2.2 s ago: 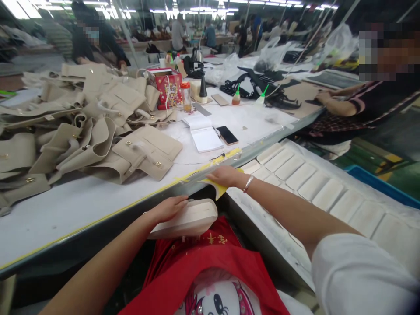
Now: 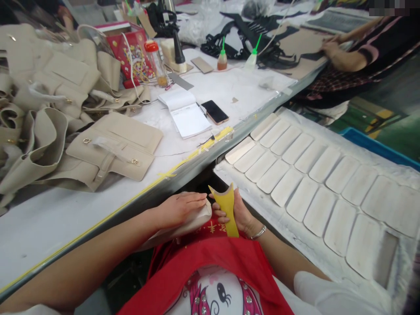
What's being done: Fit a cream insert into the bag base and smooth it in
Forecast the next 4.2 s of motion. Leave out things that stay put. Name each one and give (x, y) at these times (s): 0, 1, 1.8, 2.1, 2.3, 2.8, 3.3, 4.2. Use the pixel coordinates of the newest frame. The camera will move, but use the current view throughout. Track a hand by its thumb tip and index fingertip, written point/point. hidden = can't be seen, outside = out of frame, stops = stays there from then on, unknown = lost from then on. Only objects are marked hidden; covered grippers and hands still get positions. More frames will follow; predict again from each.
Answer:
beige handbag with cream base insert: (178, 227) (165, 227) (165, 227) (164, 225) (165, 223) (164, 226) (160, 228) (161, 232)
yellow forked plastic tool: (227, 208) (220, 208) (232, 231) (233, 230) (226, 230) (229, 225) (192, 215) (191, 220)
left hand: (192, 208)/(206, 205) (196, 214)/(206, 201) (209, 220)/(205, 191) (204, 226)/(203, 199) (197, 229)/(198, 208) (199, 230)/(196, 202) (190, 233)/(183, 213) (164, 247)/(158, 231)
right hand: (235, 187)/(213, 196) (202, 207)/(205, 199) (220, 229)/(220, 221) (223, 233)/(218, 219) (225, 237)/(218, 219) (223, 229)/(221, 230) (202, 221)/(199, 219) (201, 222)/(198, 220)

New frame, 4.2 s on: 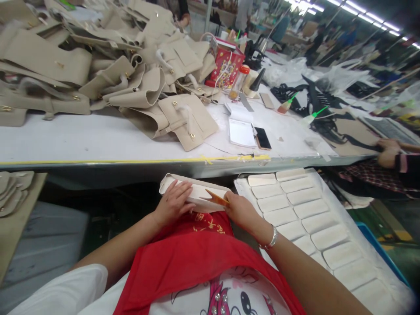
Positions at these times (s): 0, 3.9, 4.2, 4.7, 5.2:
yellow forked plastic tool: (220, 199) hidden (264, 226) (249, 214) (249, 213)
left hand: (194, 204)/(195, 191) (226, 205)/(227, 185) (228, 206)/(228, 186) (222, 205)/(227, 185) (222, 204)/(227, 184)

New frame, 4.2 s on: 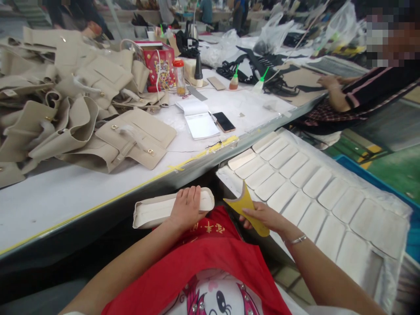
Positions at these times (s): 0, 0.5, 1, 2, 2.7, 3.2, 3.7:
yellow forked plastic tool: (248, 210) (228, 207) (227, 207) (227, 184) (229, 180) (230, 178) (222, 181)
right hand: (240, 207)/(240, 212) (221, 205)/(224, 212) (218, 204)/(222, 213) (219, 181)/(218, 189) unknown

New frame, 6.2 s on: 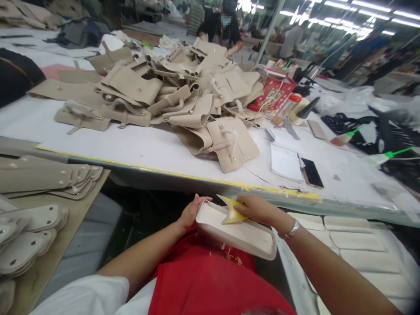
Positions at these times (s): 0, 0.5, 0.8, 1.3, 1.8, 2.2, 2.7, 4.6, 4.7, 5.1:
beige handbag with cream base insert: (235, 232) (234, 225) (235, 226) (239, 227) (240, 230) (234, 226) stops
yellow forked plastic tool: (235, 211) (214, 197) (214, 199) (214, 206) (222, 216) (244, 215) (220, 241) hidden (207, 232) (282, 226)
left hand: (197, 194)/(211, 199) (192, 191)/(208, 201) (191, 191)/(208, 201) (199, 198)/(204, 198) (209, 199)/(212, 199) (197, 198)/(200, 199) (197, 189)/(212, 195) (210, 187)/(215, 193) (207, 197)/(212, 197) (207, 205)/(211, 198)
right hand: (235, 206)/(239, 210) (204, 189)/(211, 191) (202, 189)/(209, 192) (205, 194)/(211, 198) (214, 200)/(218, 205) (240, 208)/(246, 216) (219, 243)/(216, 249) unknown

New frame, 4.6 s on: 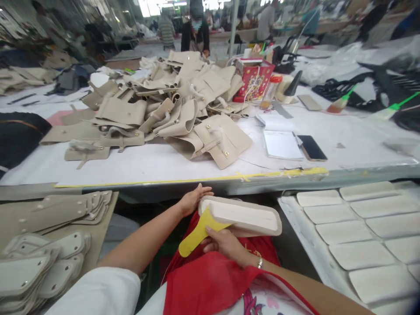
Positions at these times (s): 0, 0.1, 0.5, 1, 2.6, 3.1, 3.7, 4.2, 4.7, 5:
beige handbag with cream base insert: (240, 217) (240, 218) (238, 218) (239, 219) (207, 212) (207, 212) (254, 226) (238, 207) (229, 219) (227, 218)
yellow forked plastic tool: hidden (210, 228) (281, 208) (257, 168) hidden hidden (257, 169) stops
beige studded base panel: hidden hidden hidden hidden outside outside (205, 224) (245, 218) (246, 212) (247, 213)
left hand: (207, 187)/(214, 191) (204, 196)/(211, 195) (207, 203)/(210, 196) (199, 201)/(206, 198) (173, 201)/(176, 190) (4, 279)/outside (171, 221)/(167, 210) (211, 207)/(207, 204) (211, 205)/(203, 209) (212, 204)/(204, 209)

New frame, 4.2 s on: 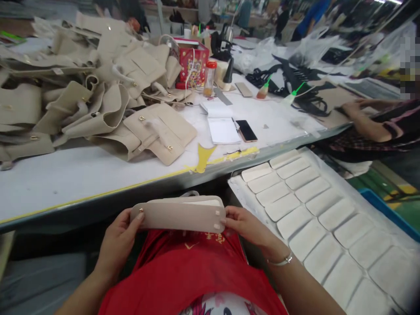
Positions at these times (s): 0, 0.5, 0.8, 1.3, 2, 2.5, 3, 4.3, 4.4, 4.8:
beige handbag with cream base insert: (187, 200) (183, 213) (182, 212) (181, 211) (181, 209) (180, 211) (191, 210) stops
beige studded base panel: (178, 216) (185, 207) (187, 207) (188, 209) (191, 204) (190, 207) (188, 205) (177, 210) stops
left hand: (145, 214)/(145, 210) (151, 209)/(147, 215) (152, 207)/(147, 215) (214, 223)/(212, 195) (220, 216)/(217, 196) (220, 217)/(217, 198) (146, 199)/(141, 207) (143, 210)/(138, 216) stops
right hand: (220, 220)/(219, 221) (220, 203)/(225, 211) (221, 205)/(226, 212) (221, 206)/(226, 213) (222, 203)/(228, 210) (223, 204)/(228, 211) (219, 202)/(227, 212) (211, 204)/(223, 212) stops

